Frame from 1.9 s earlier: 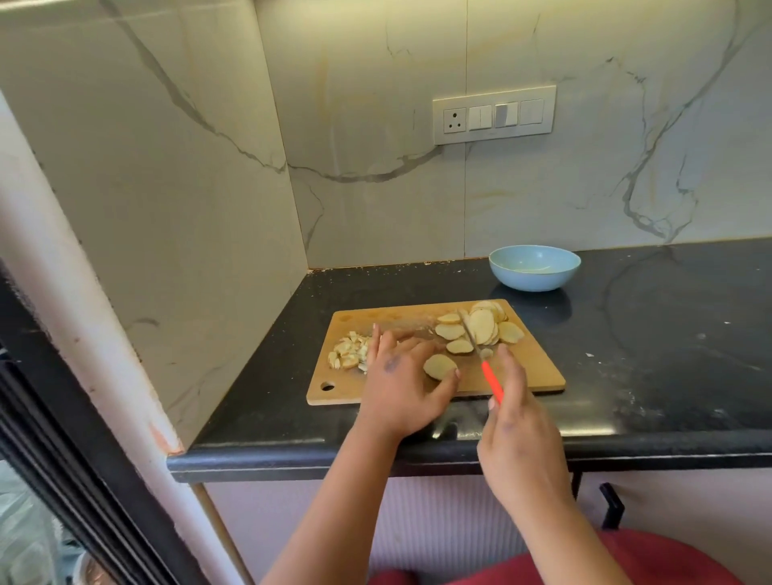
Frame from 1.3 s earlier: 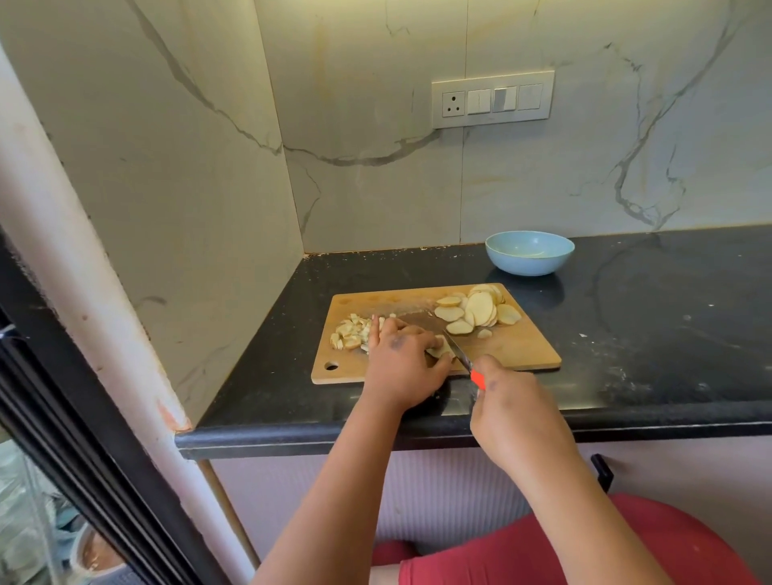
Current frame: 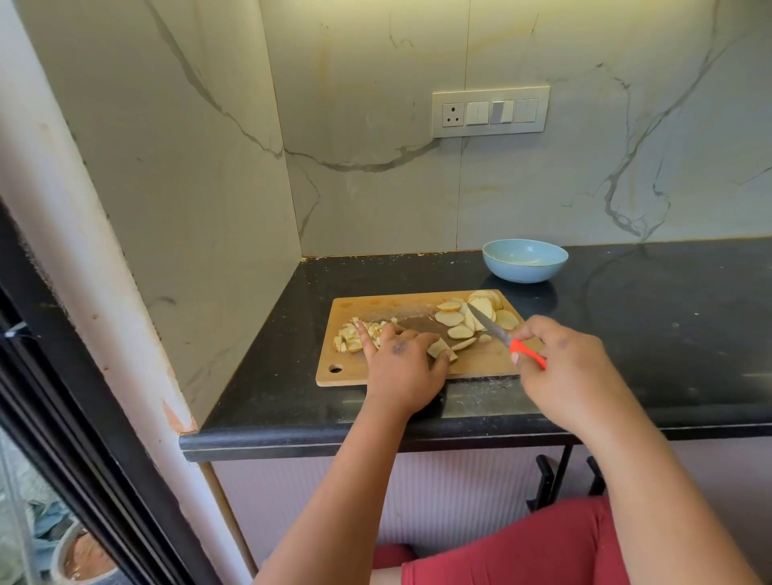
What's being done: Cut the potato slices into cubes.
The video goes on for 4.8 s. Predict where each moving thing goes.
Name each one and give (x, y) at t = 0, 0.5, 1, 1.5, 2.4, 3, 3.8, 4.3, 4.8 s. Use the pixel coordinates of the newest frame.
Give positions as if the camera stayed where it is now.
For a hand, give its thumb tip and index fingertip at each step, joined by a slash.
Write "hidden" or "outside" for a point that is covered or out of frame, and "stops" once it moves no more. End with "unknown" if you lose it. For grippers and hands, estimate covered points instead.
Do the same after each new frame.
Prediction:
red-handled knife: (509, 341) (470, 365) (459, 360) (491, 381) (466, 360) (471, 369) (467, 359) (464, 365) (496, 379)
left hand: (446, 344)/(439, 334) (443, 345)/(436, 348) (441, 346)/(434, 349) (442, 347)/(433, 347) (424, 349)/(432, 351) stops
right hand: (517, 351)/(509, 342) (479, 382)/(469, 372) (475, 380)/(460, 365) (507, 386)/(499, 382) (488, 370)/(474, 353) (484, 382)/(469, 369) (474, 359)/(465, 353) (475, 378)/(465, 371) (507, 382)/(497, 383)

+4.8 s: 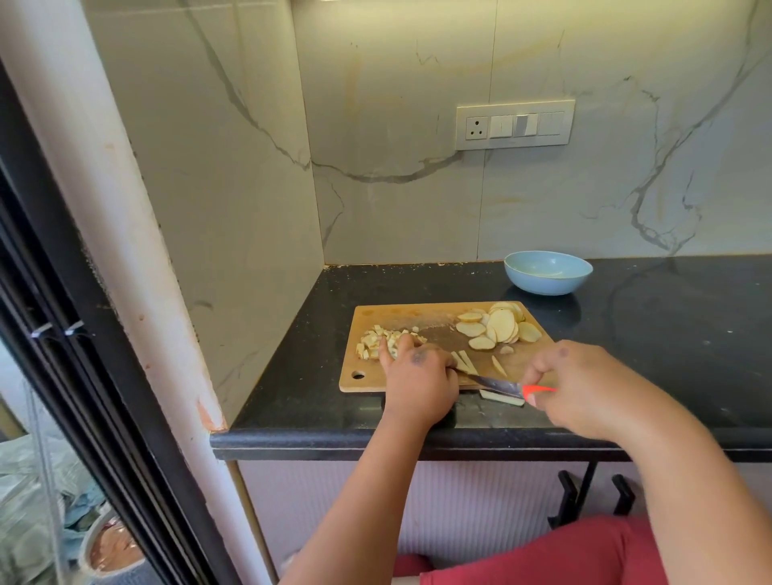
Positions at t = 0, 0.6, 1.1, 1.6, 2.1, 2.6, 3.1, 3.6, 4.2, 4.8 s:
red-handled knife: (519, 391) (522, 341) (519, 340) (520, 341) (525, 341) (521, 356) stops
stacked potato slices: (463, 363) (472, 361) (466, 360) (482, 358) (488, 360) (468, 366) (475, 366) (481, 367) (482, 366) (475, 364)
left hand: (443, 361)/(451, 366) (487, 394)/(500, 391) (490, 387)/(485, 385) (477, 346)/(471, 351) (486, 357)/(464, 331) (487, 371)/(472, 357) (479, 372)/(469, 368) (486, 374)/(470, 373) (479, 373)/(473, 368) (479, 368)/(476, 369)
right hand: (530, 394)/(520, 395) (527, 352)/(520, 340) (528, 354)/(520, 340) (528, 353)/(519, 342) (532, 351)/(523, 338) (530, 373)/(521, 356) (531, 373)/(523, 357) (532, 375)/(525, 358) stops

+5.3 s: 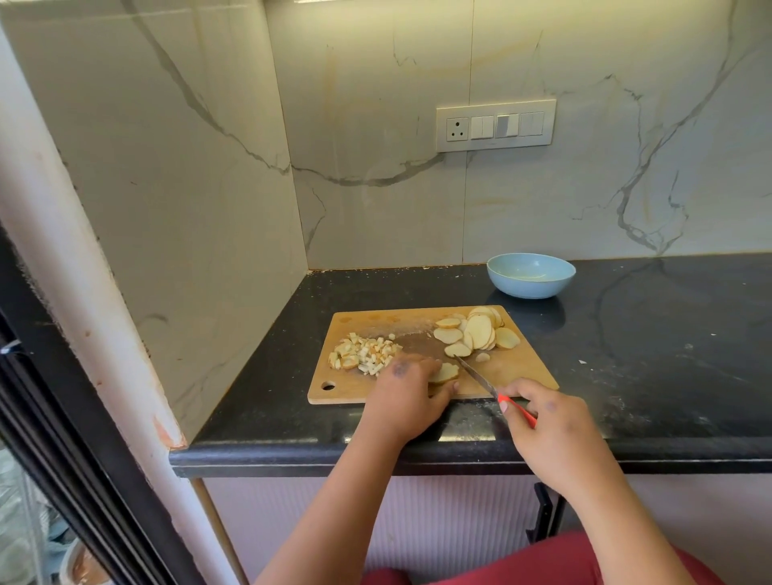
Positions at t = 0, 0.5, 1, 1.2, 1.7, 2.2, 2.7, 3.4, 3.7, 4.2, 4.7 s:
red-handled knife: (495, 392) (490, 392) (477, 400) (471, 389) (476, 398) (471, 396) (467, 382) (468, 376) (467, 377) (461, 397) (448, 386)
left hand: (456, 379)/(439, 358) (440, 377)/(441, 384) (426, 381)/(442, 381) (424, 379)/(442, 374) (426, 381)/(447, 369) (427, 384)/(448, 373) (425, 384)/(443, 376) (423, 383)/(439, 376) (435, 375)/(419, 355) (439, 377)/(421, 350) (434, 373)/(414, 342)
right hand: (506, 403)/(495, 397) (496, 400)/(485, 391) (487, 410)/(479, 417) (484, 402)/(473, 405) (486, 410)/(480, 416) (479, 407)/(470, 407) (474, 392)/(464, 388) (474, 387)/(467, 384) (474, 387)/(469, 383) (469, 411)/(459, 411) (455, 389)/(445, 387)

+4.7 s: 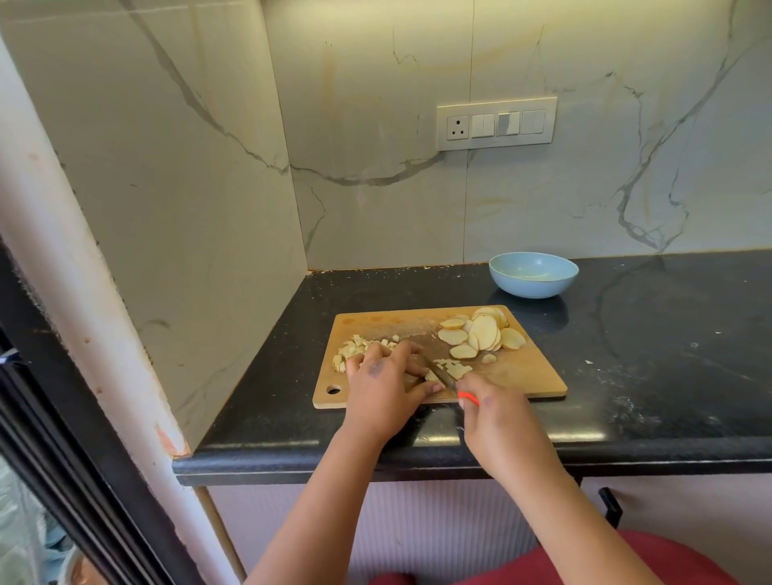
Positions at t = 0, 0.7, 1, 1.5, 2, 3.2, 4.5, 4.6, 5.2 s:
red-handled knife: (456, 388) (450, 394) (485, 410) (487, 333) (488, 337) (494, 336) (492, 337) (493, 337) (484, 363)
small potato slice: (454, 322) (454, 322) (454, 322) (454, 322) (454, 322) (454, 322) (456, 313) (452, 304) (448, 364)
left hand: (441, 375)/(420, 344) (431, 385)/(421, 351) (431, 385)/(420, 355) (416, 375)/(425, 369) (474, 369)/(469, 369) (390, 326)/(398, 321) (449, 310)/(454, 306) (444, 297)/(449, 294) (445, 374)/(442, 373)
right hand: (463, 391)/(453, 389) (459, 399)/(448, 397) (488, 412)/(482, 414) (490, 341)/(487, 333) (491, 343)/(488, 337) (496, 343)/(492, 334) (490, 348)/(491, 337) (490, 348)/(493, 337) (486, 379)/(481, 363)

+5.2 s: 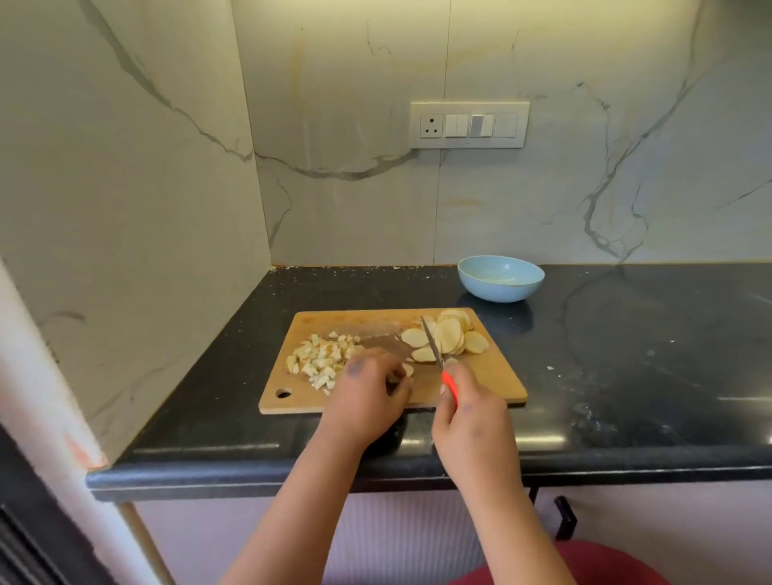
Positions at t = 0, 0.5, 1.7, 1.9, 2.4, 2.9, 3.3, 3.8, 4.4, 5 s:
red-handled knife: (443, 369) (429, 400) (424, 394) (420, 396) (421, 391) (411, 387) (413, 396) (415, 397) (457, 351) (461, 345)
left hand: (404, 379)/(401, 379) (400, 374)/(399, 357) (401, 369)/(393, 361) (400, 371)/(394, 360) (394, 370)/(394, 357) (392, 369)/(389, 368) (385, 369)/(386, 364) (397, 373)/(388, 370) (395, 371)/(383, 356) (429, 360)/(389, 356)
right hand: (444, 387)/(440, 369) (435, 408)/(427, 399) (429, 406)/(422, 398) (429, 407)/(420, 407) (426, 400)/(415, 394) (422, 397)/(410, 384) (418, 403)/(409, 393) (422, 402)/(414, 402) (468, 363)/(459, 353) (465, 350)/(462, 337)

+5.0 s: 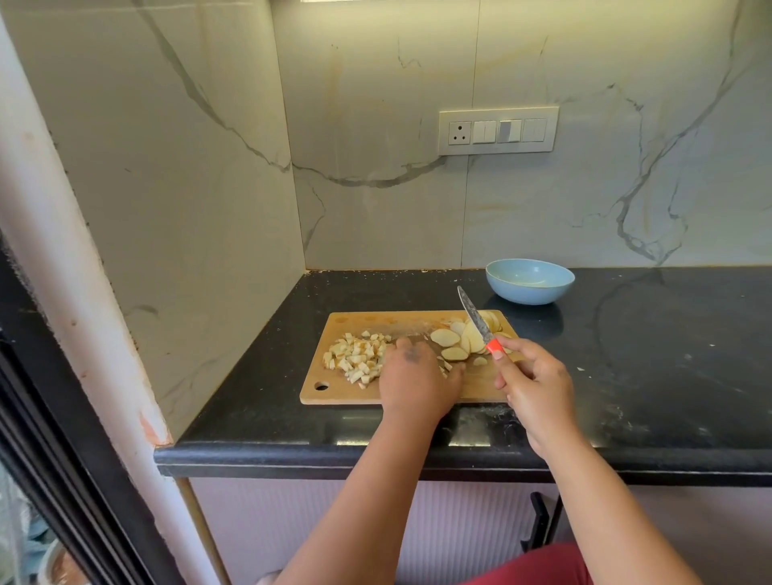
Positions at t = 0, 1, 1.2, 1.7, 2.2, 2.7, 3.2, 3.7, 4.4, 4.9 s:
red-handled knife: (491, 341) (471, 367) (469, 383) (469, 383) (470, 384) (473, 387) (467, 389) (461, 394) (452, 386) (446, 385)
small potato slice: (445, 367) (430, 370) stops
left hand: (460, 356)/(421, 352) (439, 369)/(435, 350) (432, 371)/(424, 357) (437, 366)/(418, 341) (422, 370)/(421, 355) (438, 378)/(429, 379) (434, 371)/(427, 351) (425, 365)/(427, 356) stops
right hand: (495, 346)/(492, 334) (478, 380)/(470, 362) (479, 396)/(468, 380) (474, 405)/(468, 381) (475, 407)/(468, 388) (478, 405)/(471, 387) (472, 413)/(465, 395) (467, 422)/(457, 398) (459, 406)/(449, 397) (455, 399)/(443, 378)

